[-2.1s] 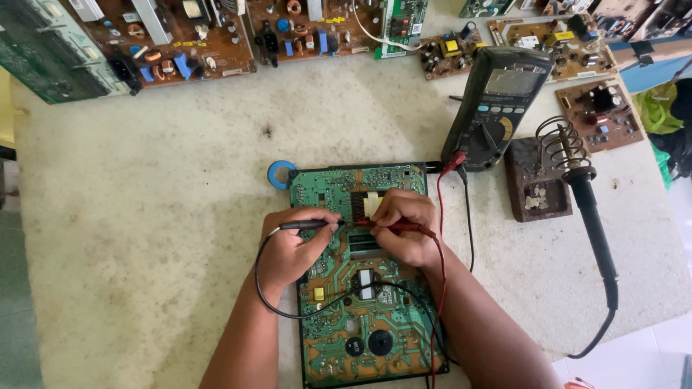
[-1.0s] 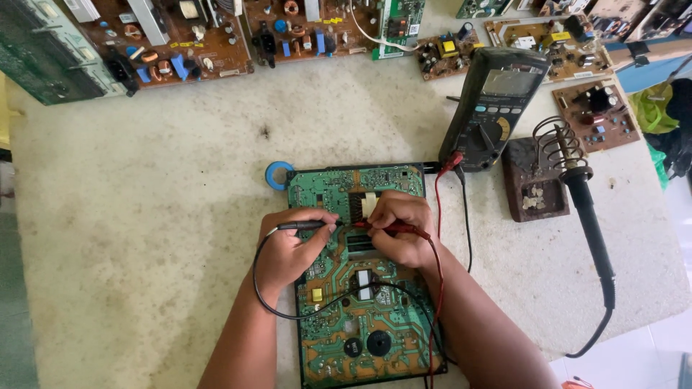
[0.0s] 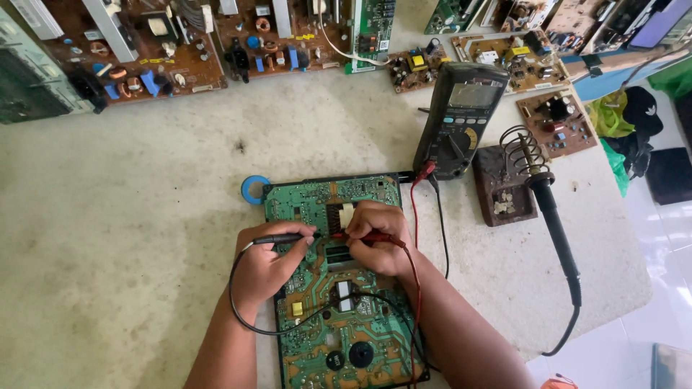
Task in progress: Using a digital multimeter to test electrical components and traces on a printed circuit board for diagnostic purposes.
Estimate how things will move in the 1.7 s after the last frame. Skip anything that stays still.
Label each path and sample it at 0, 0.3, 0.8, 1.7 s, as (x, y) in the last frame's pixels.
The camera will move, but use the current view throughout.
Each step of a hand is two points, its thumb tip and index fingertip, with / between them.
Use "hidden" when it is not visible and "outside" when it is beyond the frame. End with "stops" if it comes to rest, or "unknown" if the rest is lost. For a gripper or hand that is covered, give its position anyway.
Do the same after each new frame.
black multimeter probe: (281, 238) (281, 239) (265, 238) (264, 237)
left hand: (310, 237)/(313, 234) (310, 237)/(311, 234) (296, 233)/(296, 231) (296, 233)/(297, 229)

